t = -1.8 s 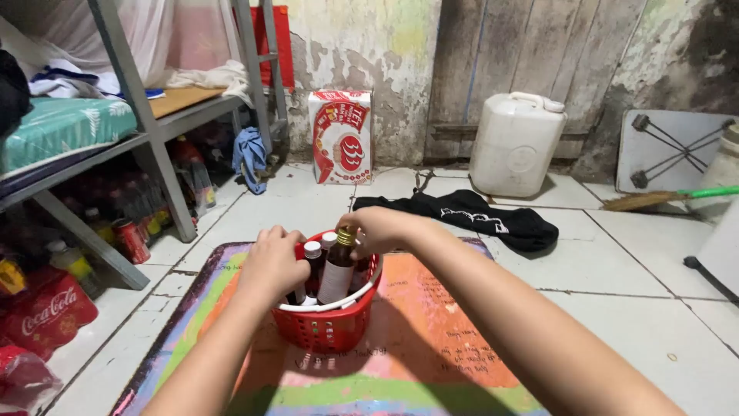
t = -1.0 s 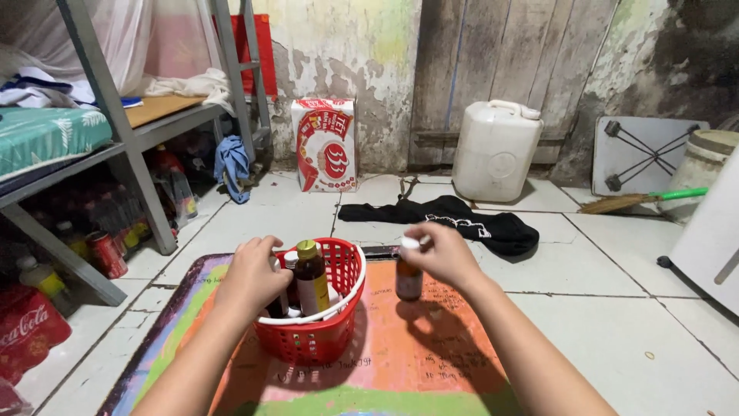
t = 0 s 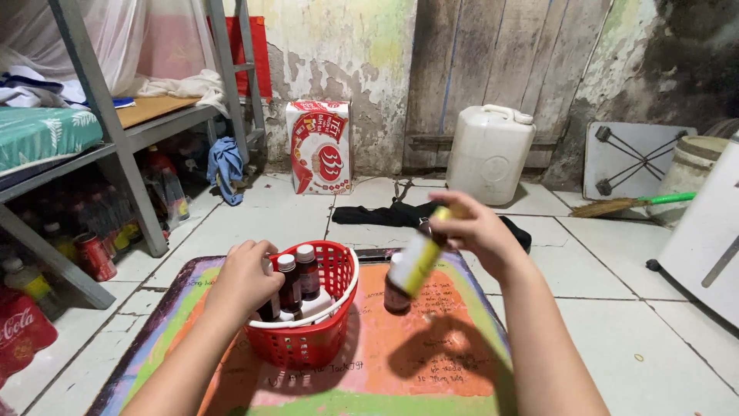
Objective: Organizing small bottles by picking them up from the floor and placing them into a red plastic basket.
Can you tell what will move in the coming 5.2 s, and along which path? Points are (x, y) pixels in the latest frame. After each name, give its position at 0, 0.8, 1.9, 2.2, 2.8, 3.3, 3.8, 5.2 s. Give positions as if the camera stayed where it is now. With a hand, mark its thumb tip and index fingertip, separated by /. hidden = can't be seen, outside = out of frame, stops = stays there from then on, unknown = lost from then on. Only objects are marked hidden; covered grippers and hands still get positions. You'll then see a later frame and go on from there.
tall brown bottle with yellow cap: (418, 254) (423, 280) (423, 269) stops
slim dark bottle with white cap: (267, 295) (268, 293) (414, 298) stops
small brown bottle with white cap: (289, 284) (289, 284) (291, 285) (291, 286) (399, 311) (395, 308) hidden (398, 324)
small purple-label bottle with white cap: (307, 273) (307, 273) (307, 273) (307, 273) (307, 273) (307, 273) (311, 273) (438, 295)
left hand: (272, 277)/(274, 256) (269, 277)/(273, 249) (338, 247)/(331, 239) (288, 274)/(279, 261) (398, 307)/(393, 288) (413, 329)/(386, 283) (410, 321)/(391, 292) (409, 336)/(391, 313)
right hand: (429, 225)/(431, 195) (425, 320)/(431, 296) (443, 310)/(433, 299) (444, 309)/(433, 301) (449, 319)/(437, 302) (461, 300)/(452, 284) (320, 259)/(313, 255) (422, 305)/(435, 281)

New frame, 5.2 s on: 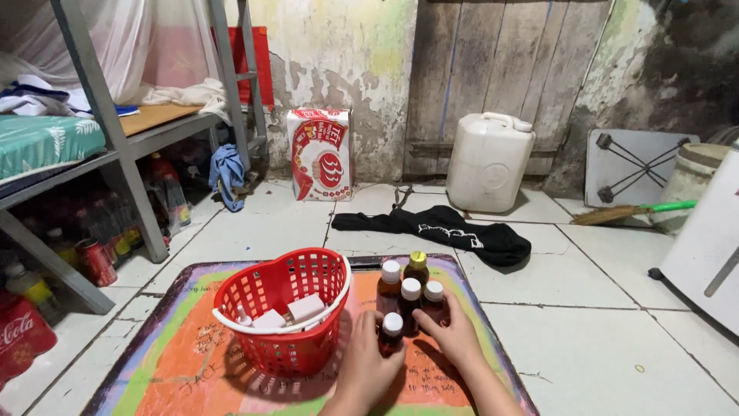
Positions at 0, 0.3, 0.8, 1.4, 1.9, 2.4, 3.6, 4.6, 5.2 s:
large amber bottle with white cap: (389, 289) (389, 289) (389, 289) (389, 289) (387, 293) (386, 297) (282, 291) (288, 298) (290, 295)
tall brown bottle with yellow cap: (417, 273) (417, 273) (417, 273) (417, 273) (417, 273) (417, 273) (417, 273) (322, 280) hidden
slim dark bottle with white cap: (409, 307) (409, 307) (409, 307) (409, 307) (409, 307) (400, 316) hidden (303, 278) (303, 278)
small brown bottle with white cap: (391, 334) (318, 255) (265, 299) hidden hidden (253, 302) stops
small purple-label bottle with white cap: (433, 305) (433, 308) (455, 291) (282, 295) (283, 298) (283, 291) hidden hidden hidden
left hand: (402, 346)/(385, 323) (341, 264)/(318, 226) (277, 300)/(260, 281) (273, 309)/(277, 254) (285, 293)/(284, 265) (394, 290)/(394, 260) (296, 278)/(284, 258) (296, 282)/(287, 263) (292, 291)/(293, 258)
right hand: (417, 315)/(430, 291) (419, 319)/(432, 291) (439, 291)/(452, 280) (275, 307)/(283, 269) (358, 286)/(360, 274) (418, 322)/(412, 303) (359, 253)/(362, 236) (319, 273)/(307, 223) (295, 292)/(301, 274)

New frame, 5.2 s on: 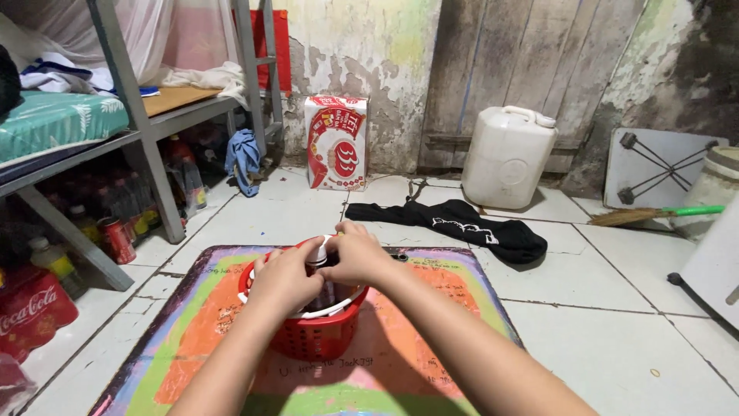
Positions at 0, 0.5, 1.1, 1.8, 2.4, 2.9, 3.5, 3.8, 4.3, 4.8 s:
large amber bottle with white cap: (321, 277) (316, 276) (439, 251) (450, 294) (457, 293) stops
small brown bottle with white cap: (285, 282) (285, 282) (285, 282) (285, 282) (285, 282) (285, 282) (350, 294) (382, 299) (433, 308) (425, 304)
small purple-label bottle with white cap: hidden hidden (304, 285) (301, 262) (438, 293) stops
left hand: (319, 274)/(319, 241) (292, 271)/(287, 226) (292, 279)/(288, 253) (303, 251)/(292, 229) (439, 294)/(438, 267) (439, 286)/(425, 249) (270, 277)/(277, 254) (327, 242)/(336, 211) (436, 302)/(440, 277) (436, 328)/(426, 289)
right hand: (322, 274)/(327, 257) (300, 277)/(323, 254) (432, 241)/(443, 224) (448, 289)/(448, 275) (475, 282)/(457, 274) (466, 283)/(457, 268) (443, 293)/(451, 269) (444, 292)/(451, 269) (447, 293)/(453, 272) (473, 282)/(459, 270)

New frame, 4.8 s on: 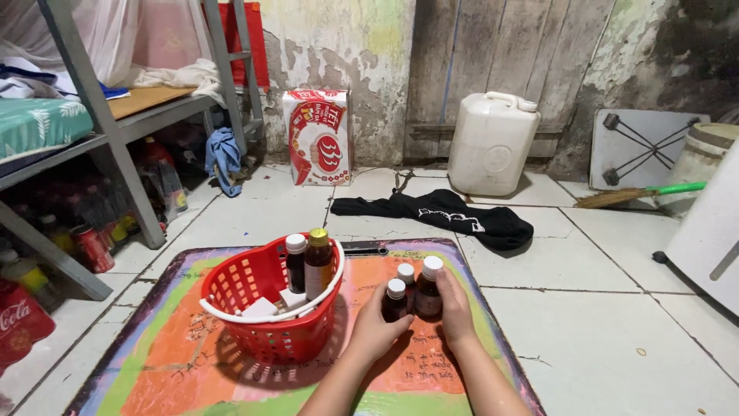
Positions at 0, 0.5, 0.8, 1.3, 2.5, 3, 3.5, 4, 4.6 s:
large amber bottle with white cap: (428, 289) (412, 286) stops
tall brown bottle with yellow cap: (319, 265) (319, 265) (308, 281) (311, 279) (437, 334) (433, 321) (434, 312) stops
slim dark bottle with white cap: (297, 263) (297, 263) (287, 273) (285, 270) (404, 314) (405, 318) (400, 313) stops
small brown bottle with white cap: (395, 300) (387, 308) hidden hidden (385, 306) (385, 305) (384, 305) (368, 320) (252, 273)
left hand: (408, 324)/(397, 284) (407, 320)/(393, 300) (402, 321)/(393, 298) (405, 327)/(394, 304) (412, 334)/(383, 271) (411, 333)/(380, 270) (418, 334)/(379, 271) (378, 322)/(371, 305) (262, 266)/(249, 247)
right hand: (442, 274)/(431, 263) (341, 241)/(339, 212) (277, 253)/(283, 241) (275, 257)/(297, 245) (411, 315)/(403, 294) (411, 293)/(404, 279) (461, 293)/(446, 268) (466, 289)/(443, 273) (449, 295)/(437, 275)

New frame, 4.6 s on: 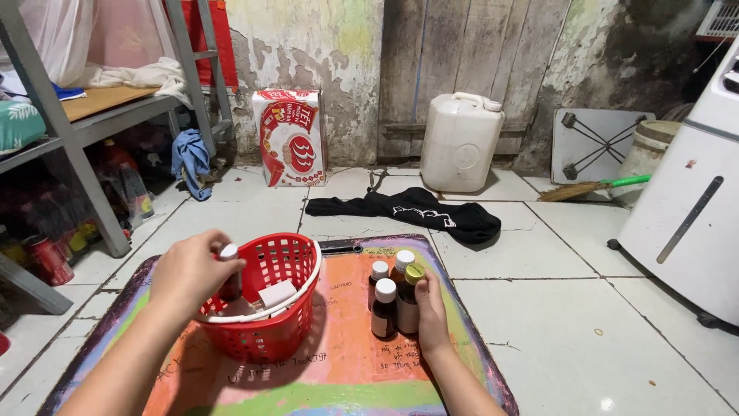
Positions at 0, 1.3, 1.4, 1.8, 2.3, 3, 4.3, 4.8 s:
large amber bottle with white cap: (402, 268) (402, 268) (402, 268) (402, 268) (402, 268) (402, 268) (402, 268) (373, 262)
tall brown bottle with yellow cap: (410, 299) (253, 268) (248, 269) (245, 276) stops
slim dark bottle with white cap: (383, 310) (383, 310) (383, 310) (383, 310) (353, 286) (264, 274) (228, 262) (228, 262)
small brown bottle with white cap: (230, 273) (222, 284) (219, 290) (219, 301) stops
small purple-label bottle with white cap: (379, 281) (379, 281) (379, 281) (379, 281) (379, 281) (379, 281) (297, 273) (289, 298)
left hand: (240, 266)/(226, 248) (234, 276)/(233, 237) (225, 274)/(241, 224) (245, 273)/(243, 233) (247, 268)/(239, 238) (246, 270)/(243, 234) stops
right hand: (424, 283)/(413, 266) (238, 270)/(252, 241) (236, 269)/(249, 240) (315, 250)/(315, 231) (346, 278)/(344, 252) (271, 261)/(267, 254) (296, 261)/(290, 246) (387, 246)/(383, 249)

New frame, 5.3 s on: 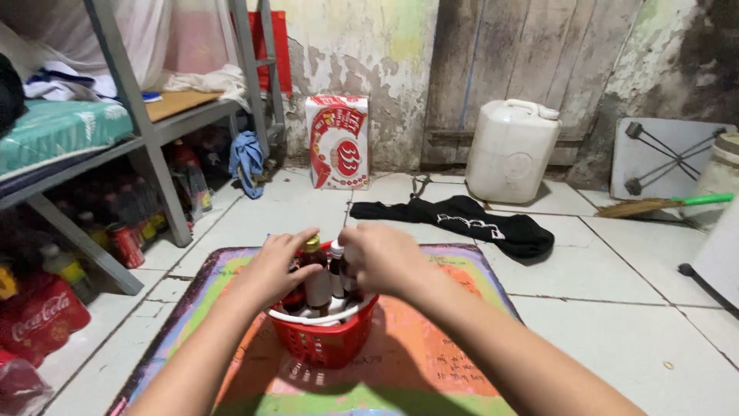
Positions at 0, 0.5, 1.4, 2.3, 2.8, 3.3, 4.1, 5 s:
large amber bottle with white cap: (352, 277) (348, 281) (344, 285) (326, 293) (343, 249) (453, 287) (455, 272) (455, 272)
tall brown bottle with yellow cap: (315, 274) (308, 259) (311, 271) (308, 269) (311, 275) (310, 273) (311, 276) (310, 279)
slim dark bottle with white cap: (337, 269) (337, 269) (337, 269) (337, 269) (337, 269) (337, 269) (350, 256) (431, 320)
small brown bottle with white cap: (293, 295) (325, 275) (402, 226) (418, 300) stops
left hand: (318, 268)/(316, 231) (312, 263)/(314, 231) (309, 264)/(309, 233) stops
right hand: (357, 271)/(344, 244) (326, 309)/(314, 320) (406, 229)/(401, 216) (343, 305)/(325, 282) (358, 267)/(344, 231) (452, 295)/(459, 271) (360, 252)/(354, 235) (354, 258)/(342, 226)

